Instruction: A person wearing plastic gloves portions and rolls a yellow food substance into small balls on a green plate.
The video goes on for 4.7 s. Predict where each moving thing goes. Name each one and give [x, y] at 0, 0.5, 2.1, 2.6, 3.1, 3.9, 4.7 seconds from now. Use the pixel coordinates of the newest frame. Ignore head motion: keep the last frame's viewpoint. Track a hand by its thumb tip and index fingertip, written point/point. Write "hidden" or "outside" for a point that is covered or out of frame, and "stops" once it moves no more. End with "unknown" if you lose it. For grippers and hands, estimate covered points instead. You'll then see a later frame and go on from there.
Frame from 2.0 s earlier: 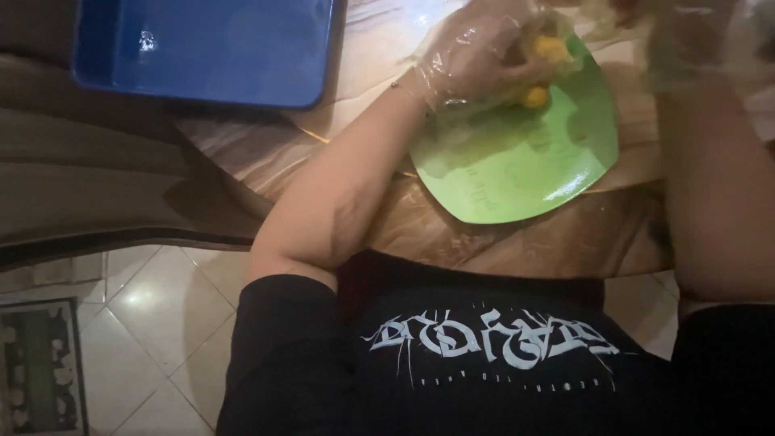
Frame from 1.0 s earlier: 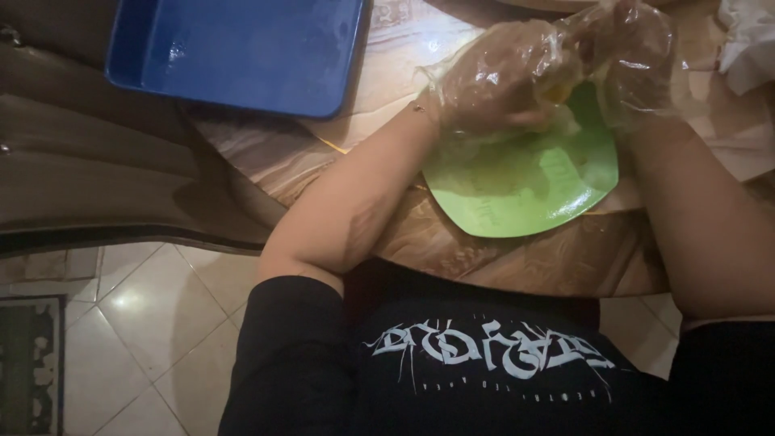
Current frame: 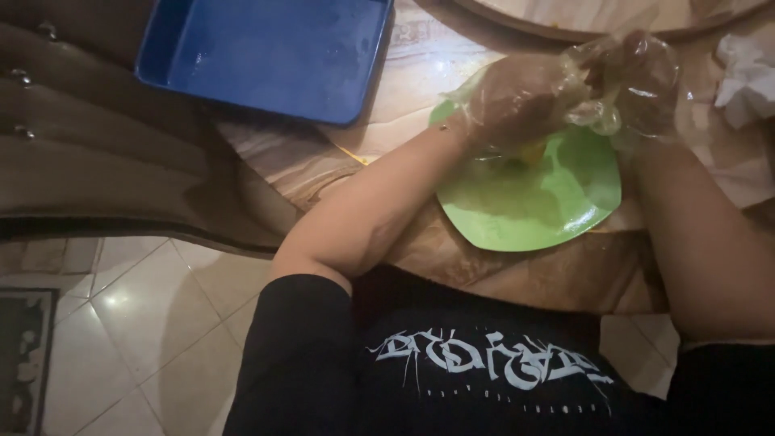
lump of yellow mashed food: [530, 150] [530, 150] [530, 150] [497, 121] [500, 112] [501, 131] [499, 128]
left hand: [576, 84]/[589, 86] [582, 54]/[579, 83] outside outside/[534, 8] outside/[532, 10] outside/[516, 23] outside/[515, 24]
right hand: [640, 88]/[632, 59] [640, 72]/[631, 57] [501, 126]/[502, 81] [543, 127]/[552, 156] [548, 102]/[543, 120] [518, 107]/[531, 77] [496, 118]/[490, 120]

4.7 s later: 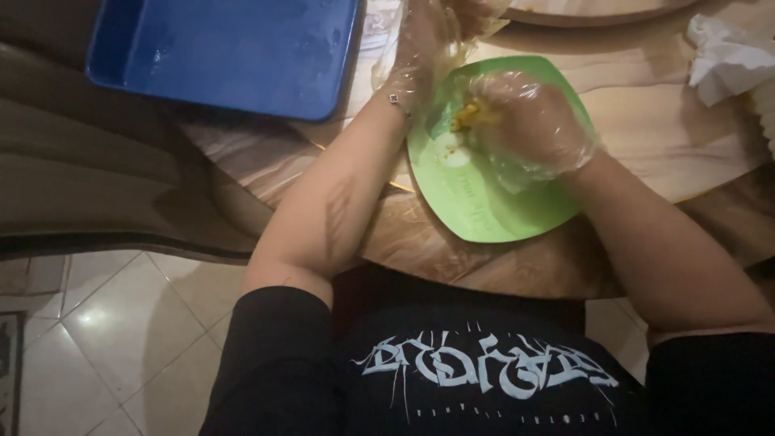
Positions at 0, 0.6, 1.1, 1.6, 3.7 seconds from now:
lump of yellow mashed food: [475, 117] [493, 119] [505, 144] [504, 122] [512, 159]
right hand: [471, 107]/[464, 109] [495, 103]/[496, 102] [487, 152]/[485, 126] [494, 128]/[488, 114] [504, 89]/[480, 91]

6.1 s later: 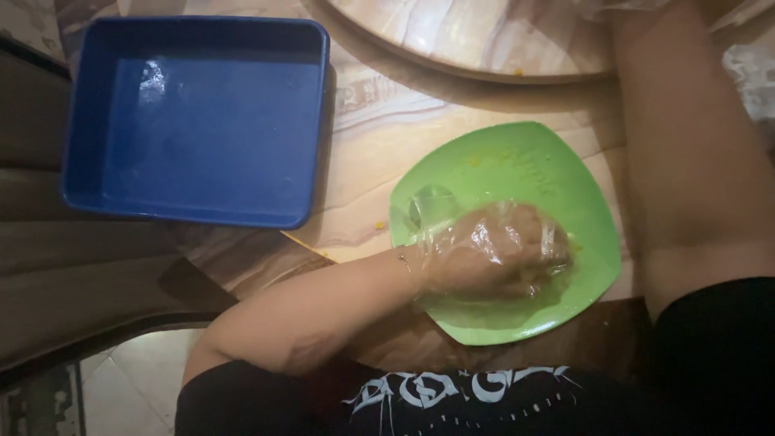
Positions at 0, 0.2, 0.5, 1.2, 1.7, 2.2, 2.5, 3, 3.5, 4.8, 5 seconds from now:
lump of yellow mashed food: [515, 270] [515, 270] [515, 270] [515, 270] [515, 270] [515, 270] [503, 267] [485, 246] [497, 268] [496, 261] [500, 289]
left hand: [556, 275]/[579, 251] [556, 287]/[570, 255] [562, 289]/[550, 270] [566, 214]/[566, 218] [577, 209]/[604, 194] [445, 139]/[468, 117] [463, 121]/[492, 124] [454, 120]/[482, 135] [453, 118]/[482, 134] [489, 155]/[483, 120] [482, 131]/[487, 132]

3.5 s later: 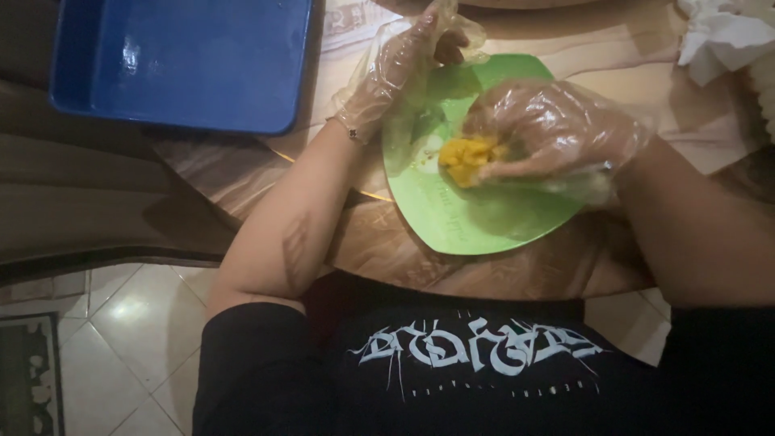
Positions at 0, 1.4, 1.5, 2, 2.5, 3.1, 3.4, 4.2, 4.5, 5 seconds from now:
lump of yellow mashed food: [469, 159] [469, 158] [469, 163] [458, 163] [457, 164] [457, 165] [445, 148] [454, 170] hidden hidden
left hand: [432, 10]/[461, 44] [467, 66]/[462, 29] [459, 31]/[465, 44] [458, 52]/[463, 10] [458, 41]/[463, 46] [449, 23]/[465, 52] [435, 15]/[464, 54] [479, 68]/[468, 41] [480, 72]/[467, 56] [477, 69]/[466, 54]
right hand: [483, 169]/[464, 132] [483, 169]/[448, 112] [518, 172]/[483, 124] [497, 136]/[486, 127] [484, 159]/[475, 148] [518, 118]/[511, 130] [429, 146]/[424, 135] [459, 163]/[442, 155] [444, 168]/[432, 162] [436, 164]/[427, 150]

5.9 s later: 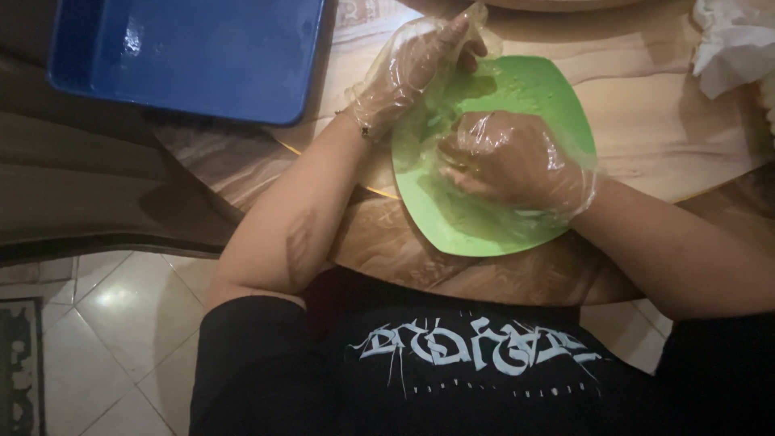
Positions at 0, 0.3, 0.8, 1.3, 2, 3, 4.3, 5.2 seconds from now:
left hand: [493, 81]/[480, 60] [491, 77]/[482, 62] [493, 77]/[479, 61] [488, 47]/[483, 69] [493, 80]/[482, 62] [492, 63]/[481, 65] [492, 78]/[478, 64] [471, 30]/[482, 64]
right hand: [451, 171]/[437, 150] [452, 133]/[443, 152] [451, 147]/[442, 139] [454, 148]/[439, 129] [448, 142]/[440, 137] [488, 161]/[503, 148] [493, 180]/[496, 125] [497, 171]/[494, 124]

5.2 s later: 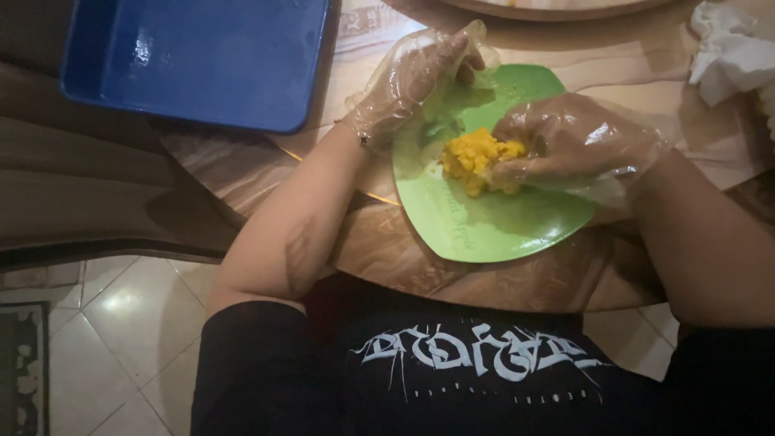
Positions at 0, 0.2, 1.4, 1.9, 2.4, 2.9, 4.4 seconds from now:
small portion of yellow food: hidden hidden [518, 155] [531, 92] [534, 87] [526, 93] hidden
left hand: [470, 40]/[482, 71] [466, 34]/[480, 67] [490, 78]/[478, 66] [470, 39]/[481, 72] [469, 33]/[481, 75] [468, 41]/[477, 67] [483, 76]/[477, 69]
right hand: [497, 176]/[494, 130] [495, 166]/[493, 122] [529, 184]/[493, 143] [514, 129]/[511, 100] [509, 105]/[512, 100] [525, 108]/[497, 80] [503, 100]/[527, 132]

